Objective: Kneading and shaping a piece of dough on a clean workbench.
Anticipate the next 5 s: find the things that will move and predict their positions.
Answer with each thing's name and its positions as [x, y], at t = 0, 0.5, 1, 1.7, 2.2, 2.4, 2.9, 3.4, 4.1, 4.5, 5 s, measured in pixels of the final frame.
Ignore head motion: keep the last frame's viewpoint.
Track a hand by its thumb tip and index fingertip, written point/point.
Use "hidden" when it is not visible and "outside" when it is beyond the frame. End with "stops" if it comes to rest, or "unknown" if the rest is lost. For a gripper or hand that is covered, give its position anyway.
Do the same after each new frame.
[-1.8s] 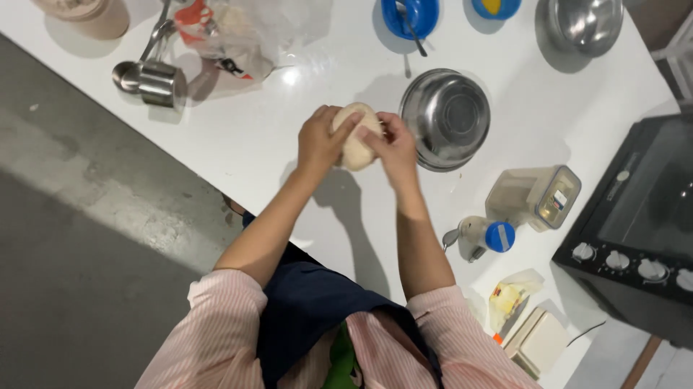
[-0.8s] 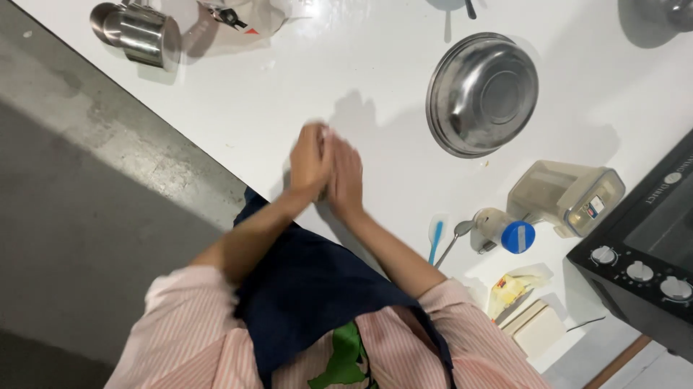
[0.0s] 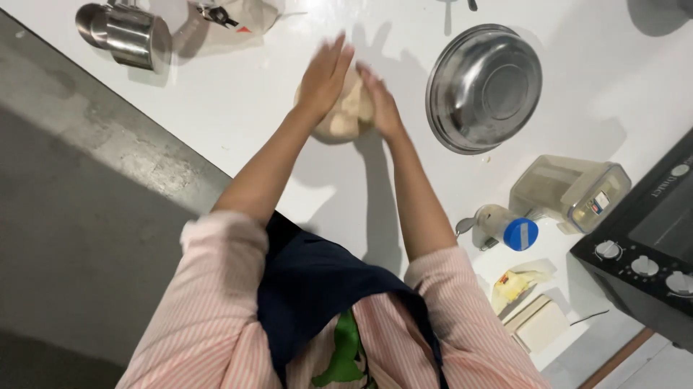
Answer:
pale ball of dough: [340, 106] [322, 143] [321, 62] [356, 135] [360, 123] [360, 128] [326, 123] [311, 125] [333, 80] [333, 76] [340, 100]
left hand: [349, 51]/[339, 36] [327, 161]/[324, 147] [338, 3]/outside [360, 164]/[358, 152] [333, 98]/[342, 92] [333, 88]/[346, 103] [347, 73]/[339, 89] [351, 105]/[351, 91] [370, 62]/[382, 30] [378, 63]/[377, 35] [366, 95]/[362, 94]
right hand: [374, 74]/[365, 62] [324, 153]/[328, 149] outside [406, 159]/[386, 156] [403, 113]/[378, 117] [422, 128]/[397, 130] [369, 104]/[356, 100] [304, 153]/[314, 128] [346, 168]/[356, 153] [342, 185]/[345, 169] [345, 194]/[344, 182]

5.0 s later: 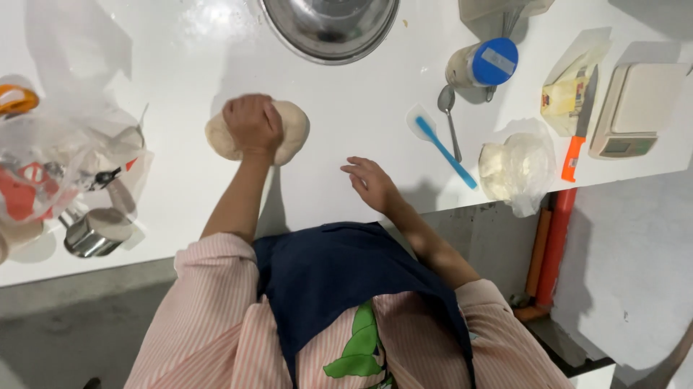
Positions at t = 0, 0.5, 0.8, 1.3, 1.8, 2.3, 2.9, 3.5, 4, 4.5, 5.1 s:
pale ball of dough: [260, 131] [250, 111] [252, 133] [250, 142] [253, 141] [271, 155] [298, 157] [305, 163] [302, 138] [306, 133] [313, 134]
left hand: [268, 104]/[270, 103] [267, 58]/[242, 44] [256, 110]/[254, 128] [236, 160]/[226, 141] [218, 146]/[205, 142] [229, 142]/[255, 145] [276, 134]/[270, 119] [309, 138]/[293, 153] [290, 131]/[281, 135] [332, 114]/[326, 91] [268, 68]/[276, 62]
right hand: [354, 178]/[344, 169] [348, 175]/[341, 168] [347, 178]/[341, 171] [344, 182]/[338, 177] [281, 125]/[278, 122] [289, 133]/[294, 153] [349, 150]/[343, 154] [339, 148]/[327, 161] [353, 159]/[344, 158] [360, 173]/[356, 172] [367, 162]/[359, 161]

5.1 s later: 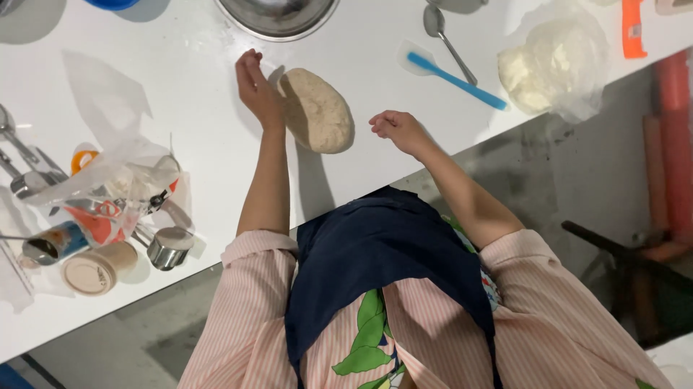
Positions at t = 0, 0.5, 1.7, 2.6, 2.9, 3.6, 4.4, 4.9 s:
pale ball of dough: [316, 110] [332, 138] [306, 140] [263, 132] [265, 140] [214, 159] [303, 159] [282, 138]
left hand: [249, 59]/[257, 51] [350, 157]/[348, 140] [229, 164]/[208, 158] [232, 161]/[212, 155] [233, 162]/[214, 156] [231, 164]/[213, 159] [233, 158]/[215, 154] [237, 158]/[216, 152]
right hand: [379, 122]/[372, 124] [308, 97]/[308, 92] [323, 177]/[295, 161] [304, 180]/[275, 152] [281, 107]/[272, 78] [270, 181]/[238, 188] [301, 161]/[283, 138] [242, 117]/[238, 113]

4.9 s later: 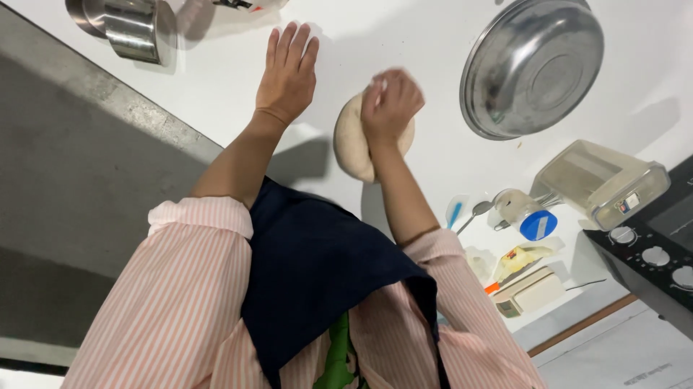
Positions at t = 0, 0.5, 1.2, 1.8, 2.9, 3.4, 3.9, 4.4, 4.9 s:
pale ball of dough: [370, 137] [367, 150] [375, 114] [349, 115] [357, 129] [360, 128] [383, 146] [371, 161] [377, 169]
right hand: [376, 83]/[379, 77] [371, 145]/[369, 134] [421, 23]/[412, 33] [354, 116]/[372, 88] [313, 173]/[330, 142] [325, 99]/[353, 64] [414, 126]/[419, 105] [352, 172]/[365, 151] [361, 215]/[372, 188]

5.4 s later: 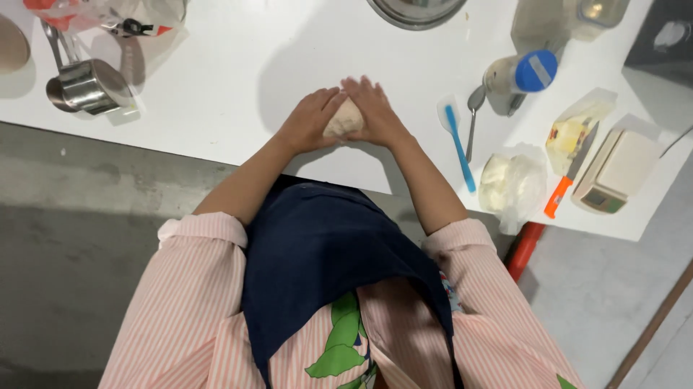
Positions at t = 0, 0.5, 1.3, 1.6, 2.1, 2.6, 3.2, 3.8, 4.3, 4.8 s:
pale ball of dough: [344, 119] [331, 122] [359, 93] [381, 80] [393, 64] [379, 54] [370, 68] [379, 83] [375, 103] [349, 95]
left hand: [341, 146]/[345, 98] [326, 174]/[338, 135] [318, 55]/[341, 60] [348, 28]/[379, 38] [354, 32]/outside [336, 1]/[365, 5] [339, 13]/[362, 29] [350, 39]/[365, 50] [398, 66]/[402, 55] [376, 113]/[392, 83]
right hand: [345, 139]/[344, 84] [342, 168]/[345, 125] [420, 83]/[401, 67] [435, 61]/[398, 46] [460, 42]/[421, 27] [469, 17]/outside [403, 62]/[402, 36] [446, 75]/[412, 62] [445, 134]/[431, 130] [416, 172]/[405, 168]

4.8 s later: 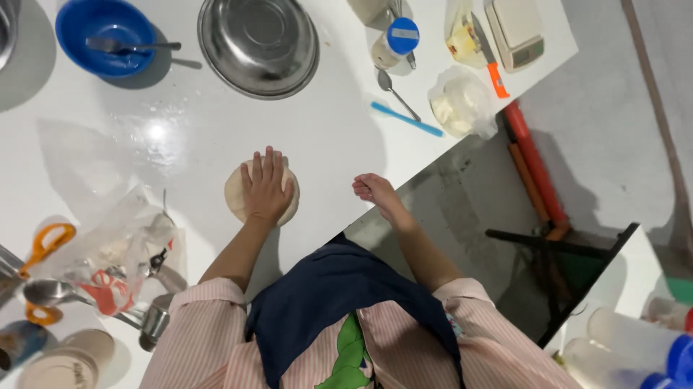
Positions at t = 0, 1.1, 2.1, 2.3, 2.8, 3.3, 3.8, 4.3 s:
pale ball of dough: [261, 193] [279, 196] [243, 191] [235, 190] [205, 176] [190, 177] [215, 170] [252, 204]
left hand: [290, 181]/[277, 154] [276, 172]/[267, 167] [254, 182]/[247, 169] [222, 177]/[206, 161] [173, 172]/[180, 165] [160, 160]/[133, 151] [205, 176]/[204, 176] [213, 213]/[225, 205]
right hand: [362, 177]/[354, 181] [325, 187]/[319, 193] [259, 184]/[251, 173] [228, 178]/[216, 160] [188, 161]/[182, 157] [165, 154]/[156, 140] [228, 180]/[202, 168] [249, 173]/[244, 170]

